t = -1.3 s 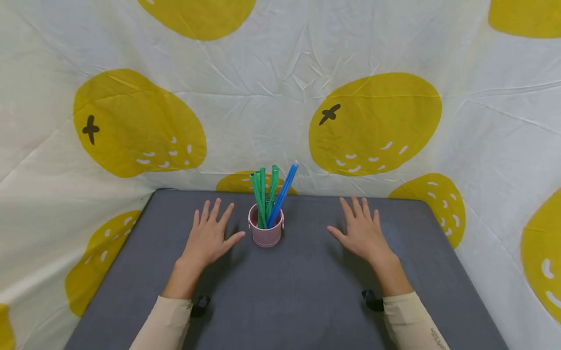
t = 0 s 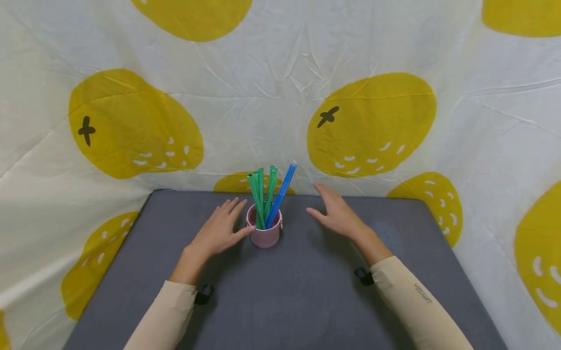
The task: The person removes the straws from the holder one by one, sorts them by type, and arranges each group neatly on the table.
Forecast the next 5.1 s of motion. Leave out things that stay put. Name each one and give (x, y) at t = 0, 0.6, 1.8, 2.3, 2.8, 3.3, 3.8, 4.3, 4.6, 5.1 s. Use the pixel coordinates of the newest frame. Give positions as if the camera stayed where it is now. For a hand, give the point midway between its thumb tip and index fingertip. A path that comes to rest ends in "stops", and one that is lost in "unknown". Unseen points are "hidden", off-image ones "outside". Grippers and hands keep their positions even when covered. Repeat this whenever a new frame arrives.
blue wrapped straw: hidden hidden (283, 195) (283, 194) (285, 188) (289, 177) (309, 167) (321, 174) (322, 187) (309, 216)
right hand: (316, 197) (305, 191) (290, 188) (292, 184) (293, 178) (297, 167) (321, 150) (333, 157) (334, 168) (318, 194)

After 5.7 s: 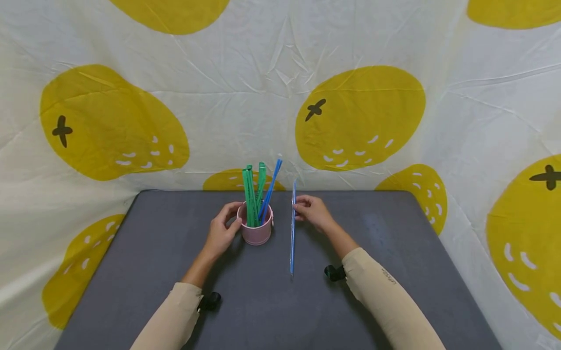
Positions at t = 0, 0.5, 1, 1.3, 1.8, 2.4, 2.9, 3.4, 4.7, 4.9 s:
blue wrapped straw: (293, 229) (290, 235) (288, 240) (287, 241) (288, 245) stops
blue wrapped straw: hidden hidden hidden hidden hidden hidden hidden (271, 191) (275, 181) (280, 177)
right hand: (299, 205) (295, 213) (293, 220) (292, 221) (294, 221) (294, 213) (291, 195) (279, 188) (283, 176) (285, 172)

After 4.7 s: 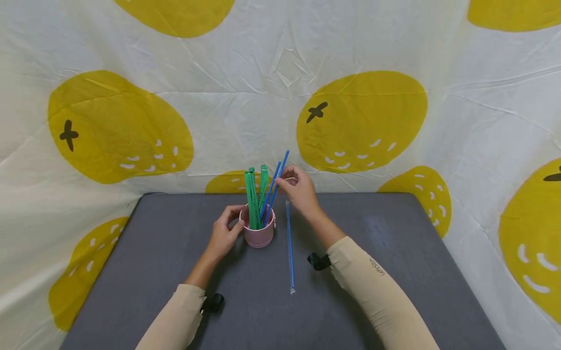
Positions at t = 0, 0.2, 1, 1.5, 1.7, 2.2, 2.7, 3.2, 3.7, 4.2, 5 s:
blue wrapped straw: (277, 182) (281, 177) (296, 160) (306, 170) (308, 183) (310, 213) (305, 235) (300, 243) stops
right hand: (284, 177) (287, 172) (304, 150) (315, 155) (315, 166) (315, 193) (308, 213) (303, 223) stops

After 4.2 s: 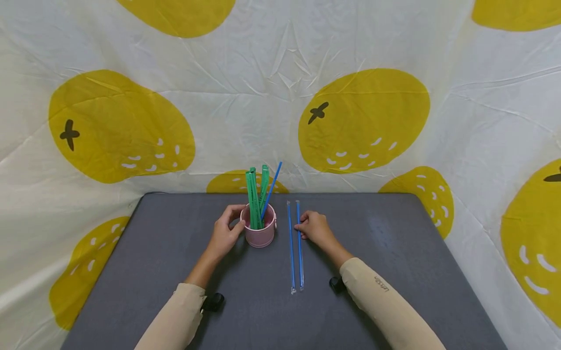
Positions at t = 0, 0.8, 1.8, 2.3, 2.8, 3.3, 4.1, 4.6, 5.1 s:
blue wrapped straw: (271, 192) (271, 192) (271, 192) (270, 192) (271, 190) (275, 184) (291, 171) (308, 164) (320, 183)
right hand: (303, 225) (302, 225) (287, 195) (278, 185) (277, 182) (283, 172) (302, 156) (322, 149) (334, 167)

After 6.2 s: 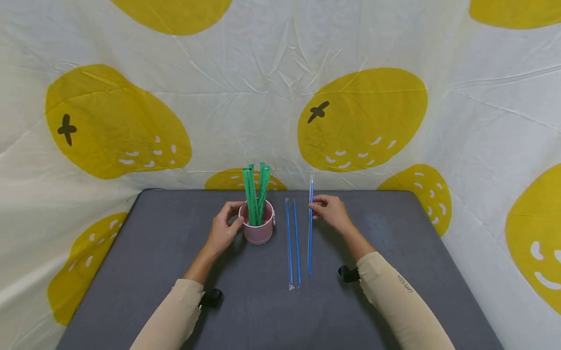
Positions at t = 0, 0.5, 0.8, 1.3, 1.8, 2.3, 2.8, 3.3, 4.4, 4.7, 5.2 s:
blue wrapped straw: (310, 227) (308, 235) (307, 240) (307, 243) stops
wide green wrapped straw: hidden hidden hidden hidden hidden hidden hidden (263, 195) (266, 192) (267, 191) (275, 184)
right hand: (316, 203) (313, 214) (311, 219) (310, 221) (310, 221) (310, 215) (296, 197) (275, 190) (272, 185) (274, 183) (282, 172)

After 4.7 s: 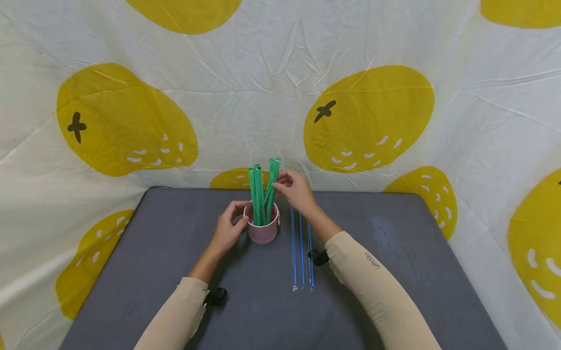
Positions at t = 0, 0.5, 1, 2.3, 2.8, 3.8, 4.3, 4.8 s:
wide green wrapped straw: (273, 191) (280, 183) (288, 176) (334, 207) (327, 236) (318, 247) stops
right hand: (279, 183) (287, 172) (298, 161) (344, 187) (335, 215) (323, 227) stops

